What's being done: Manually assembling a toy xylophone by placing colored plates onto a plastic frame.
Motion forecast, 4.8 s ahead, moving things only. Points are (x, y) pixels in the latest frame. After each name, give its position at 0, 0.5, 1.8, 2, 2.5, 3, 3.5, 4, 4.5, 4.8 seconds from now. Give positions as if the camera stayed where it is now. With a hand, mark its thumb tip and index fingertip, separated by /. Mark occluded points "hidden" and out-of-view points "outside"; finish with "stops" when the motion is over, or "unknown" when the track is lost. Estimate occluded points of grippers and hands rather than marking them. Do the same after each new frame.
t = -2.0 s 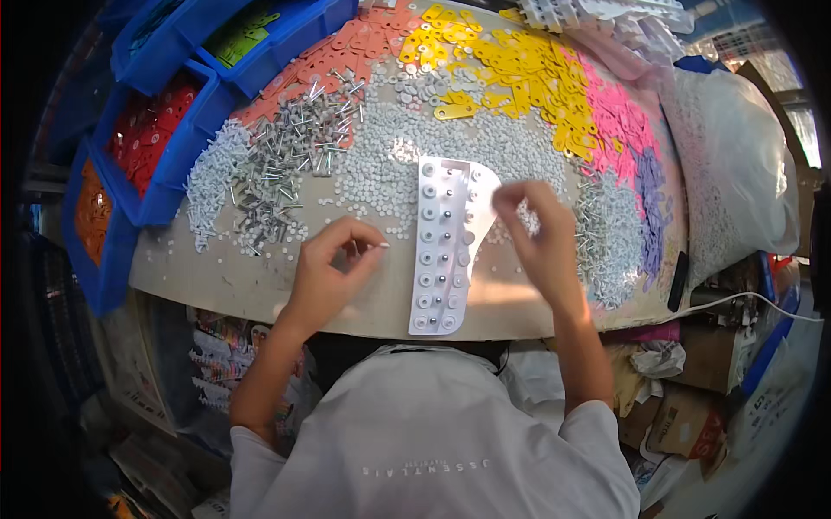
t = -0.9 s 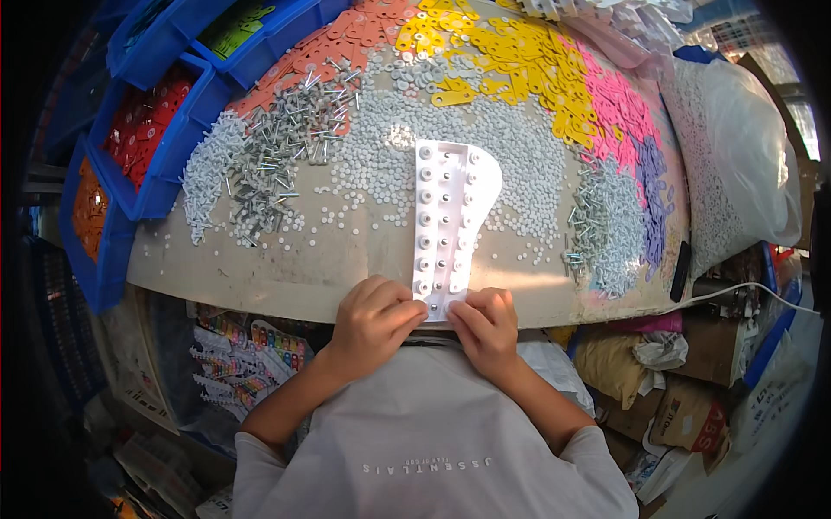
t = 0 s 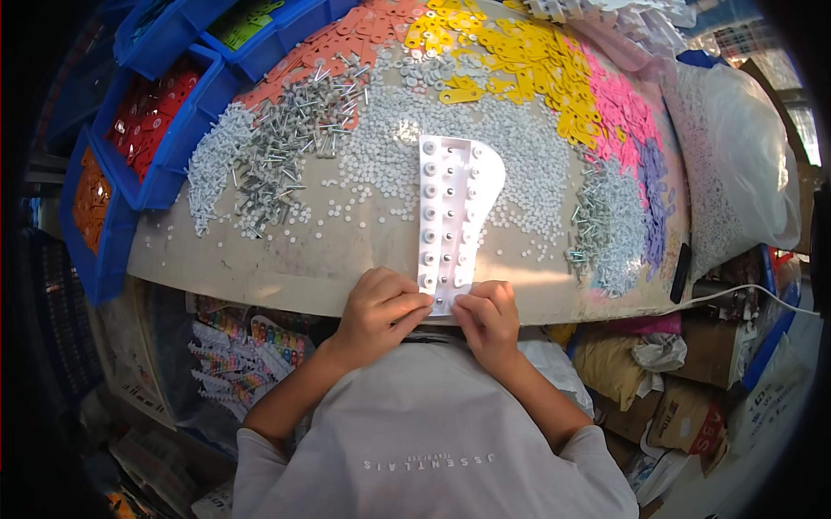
orange xylophone plate: hidden hidden hidden hidden (87, 205) (88, 211) (78, 238) (299, 154) (417, 145) (453, 143)
red xylophone plate: hidden hidden hidden hidden hidden (189, 71) (493, 114) (470, 163) (434, 176) (439, 178)
left hand: (424, 309)/(427, 300) (363, 245)/(365, 226) (122, 222)/(123, 223) (98, 213)/(100, 211) (92, 221)/(87, 204) (93, 205)/(92, 202) (62, 242)/(65, 239) (288, 177)/(290, 162) (395, 149)/(391, 149) (431, 141)/(424, 139)
right hand: (454, 308)/(461, 301) (477, 297)/(478, 289) (218, 110)/(220, 97) (213, 112)/(214, 103) (215, 110)/(221, 103) (168, 67)/(177, 83) (490, 104)/(469, 117) (484, 164)/(479, 161) (446, 168)/(453, 154) (445, 173)/(474, 129)

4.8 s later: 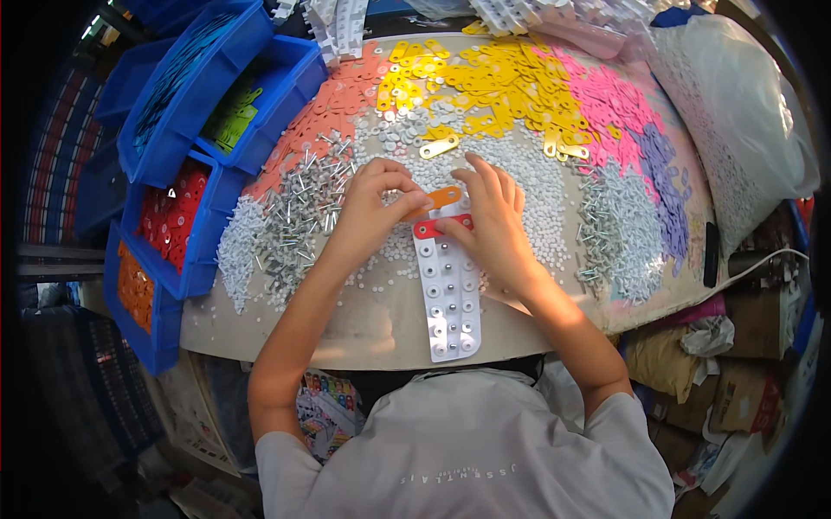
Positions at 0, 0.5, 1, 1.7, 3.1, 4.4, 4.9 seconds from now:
blue xylophone plate: hidden hidden hidden hidden (167, 120) (445, 246) (445, 247)
green xylophone plate: hidden hidden hidden hidden (517, 223) (450, 267) (448, 267)
left hand: (420, 200)/(414, 197) (434, 204)/(423, 173) (153, 106)/(140, 104) (178, 111)/(176, 121) (169, 120)/(174, 116) (443, 251)/(434, 240) (335, 148)/(336, 143)
right hand: (441, 226)/(457, 177) (439, 229)/(469, 162) (418, 214)/(423, 173) (279, 131)/(285, 107) (523, 200)/(517, 198) (451, 267)/(476, 221) (463, 235)/(468, 210)

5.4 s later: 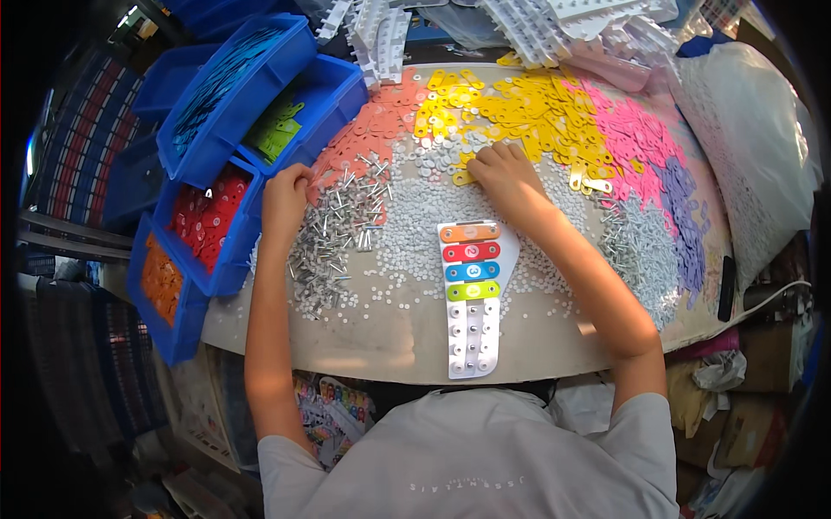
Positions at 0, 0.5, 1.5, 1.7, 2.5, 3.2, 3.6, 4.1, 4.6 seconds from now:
salmon xylophone plate: hidden hidden (348, 175) (414, 242) (465, 309) stops
yellow xylophone plate: (465, 176) (481, 174) (531, 266) (482, 319) (470, 329) stops
pink xylophone plate: hidden hidden hidden hidden hidden hidden hidden (630, 163) (594, 223)
left hand: (307, 177)/(312, 173) (337, 179)/(334, 172) (341, 177)/(335, 178) (399, 241)/(397, 237) (458, 309)/(449, 303) (460, 307)/(444, 290) (418, 320)/(415, 314) (417, 316)/(416, 312) (426, 325)/(425, 318)
right hand: (485, 180)/(476, 173) (501, 182)/(498, 180) (542, 277)/(536, 271) (504, 307)/(504, 300) (482, 325)/(499, 315) (487, 323)/(510, 315) (614, 175)/(615, 164) (624, 167)/(631, 161) (597, 228)/(593, 226)

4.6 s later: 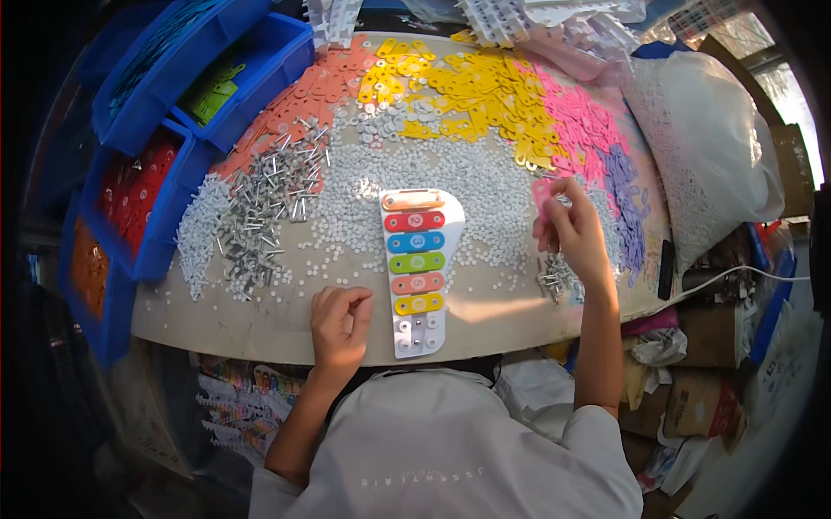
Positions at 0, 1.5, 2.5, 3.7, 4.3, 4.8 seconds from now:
pink xylophone plate: (543, 199) (412, 322) (419, 318) stops
purple xylophone plate: hidden (642, 201) (418, 340) stops
left hand: (366, 302)/(365, 295) (408, 357)/(383, 305) (390, 328)/(374, 293) (199, 253)/(199, 247) (206, 252)/(203, 249) (211, 248)/(209, 244)
right hand: (545, 203)/(541, 202) (628, 204)/(629, 208) (438, 339)/(438, 331) (467, 300)/(475, 307) (506, 289)/(511, 289) (580, 290)/(584, 288)

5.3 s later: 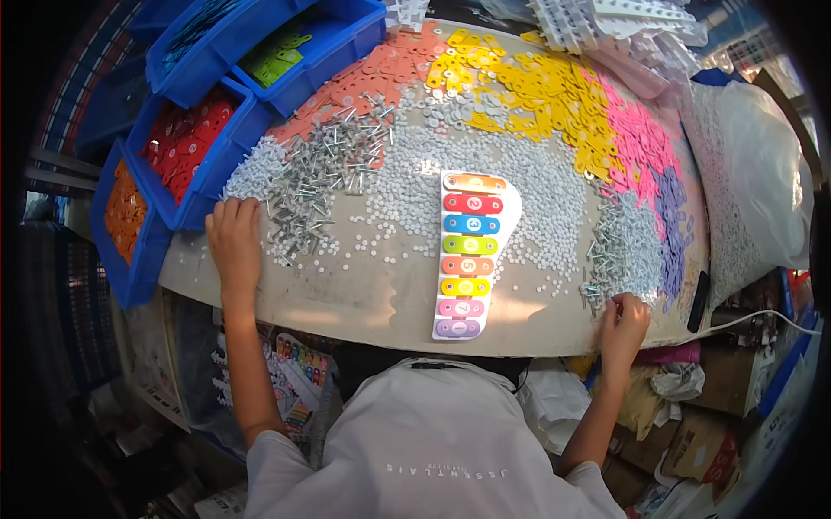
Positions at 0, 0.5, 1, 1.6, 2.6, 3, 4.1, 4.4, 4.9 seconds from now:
left hand: (256, 211)/(253, 208) (253, 212)/(251, 208) (294, 198)/(292, 194) (450, 170)/(451, 173) (458, 183)/(446, 180) (244, 220)/(238, 216) (370, 267)/(375, 256) (389, 238)/(398, 226) (439, 197)/(444, 196)
right hand: (613, 303)/(617, 303) (566, 245)/(568, 252) (503, 183)/(505, 190) (500, 183)/(500, 182) (506, 181)/(515, 196) (640, 247)/(644, 241) (540, 287)/(537, 278) (525, 229)/(530, 224) (502, 207)/(506, 204)

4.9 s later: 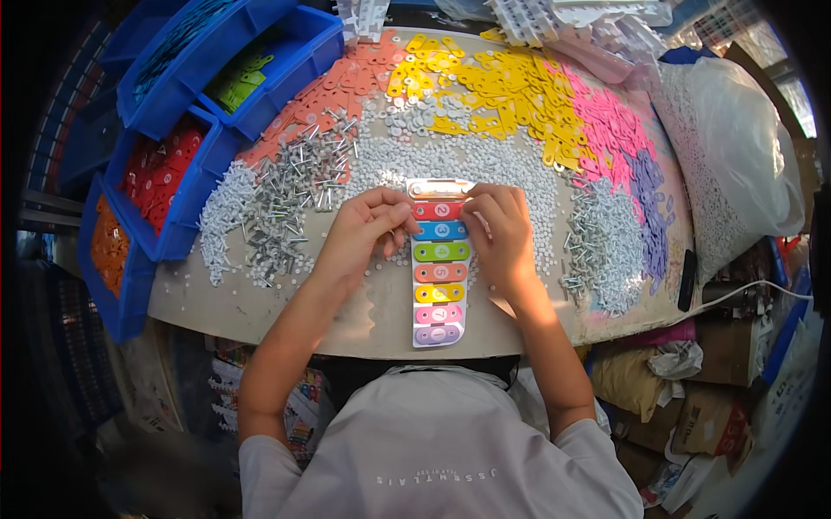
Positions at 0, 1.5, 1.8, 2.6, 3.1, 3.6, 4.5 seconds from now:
left hand: (406, 205)/(412, 204) (424, 207)/(407, 198) (399, 237)/(390, 214) (222, 257)/(218, 256) (230, 253)/(226, 251) (355, 254)/(355, 241) (433, 225)/(412, 204)
right hand: (470, 209)/(474, 205) (456, 205)/(475, 188) (533, 204)/(543, 197) (612, 230)/(613, 226) (628, 233)/(631, 222) (497, 242)/(498, 235) (459, 229)/(488, 197)

